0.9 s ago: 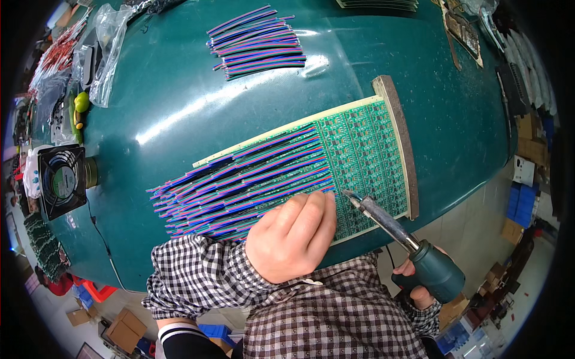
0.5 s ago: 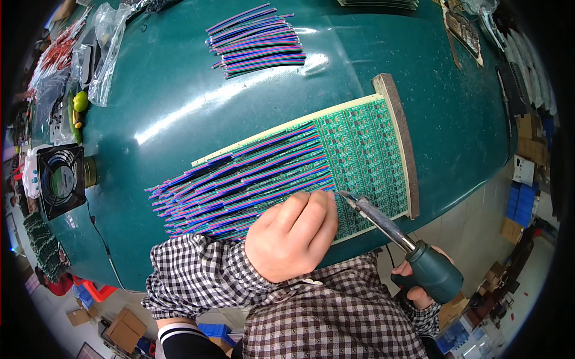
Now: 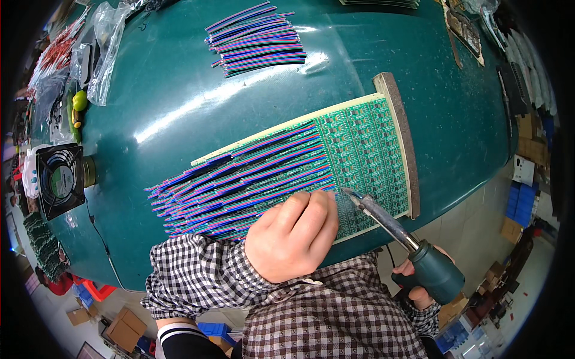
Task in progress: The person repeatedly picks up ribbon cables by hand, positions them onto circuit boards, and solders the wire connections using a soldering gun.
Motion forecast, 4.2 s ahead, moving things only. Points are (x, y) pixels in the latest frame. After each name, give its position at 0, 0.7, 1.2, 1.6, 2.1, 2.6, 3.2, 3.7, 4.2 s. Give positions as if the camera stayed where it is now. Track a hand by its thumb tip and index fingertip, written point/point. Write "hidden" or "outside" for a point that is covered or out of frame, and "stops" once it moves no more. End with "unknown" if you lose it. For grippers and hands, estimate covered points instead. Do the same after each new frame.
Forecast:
green soldering gun: (426, 260) (424, 260) (422, 260) (427, 260) (425, 262) (422, 262) (424, 262) (463, 195) (468, 169)
left hand: (315, 218)/(327, 197) (316, 212)/(328, 195) (315, 219)/(326, 197) (315, 217)/(327, 197) (317, 217)/(325, 197) (318, 214)/(327, 197) (318, 215)/(326, 197) (313, 235)/(332, 206) (281, 67)/(280, 60)
right hand: (405, 298)/(401, 264) (404, 296)/(400, 266) (400, 295)/(399, 266) (406, 295)/(399, 266) (400, 302)/(400, 266) (398, 298)/(402, 263) (405, 298)/(397, 268) (478, 217)/(440, 193) (480, 186)/(449, 170)

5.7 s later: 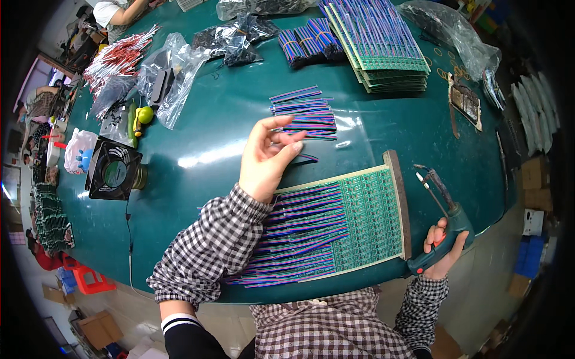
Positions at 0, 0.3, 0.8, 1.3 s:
multicolored ribbon cable: (305, 158) (281, 156) (278, 174) (270, 174)
left hand: (299, 145)/(290, 120) (272, 164)/(277, 150) (272, 166)/(271, 151) (261, 168)/(260, 164)

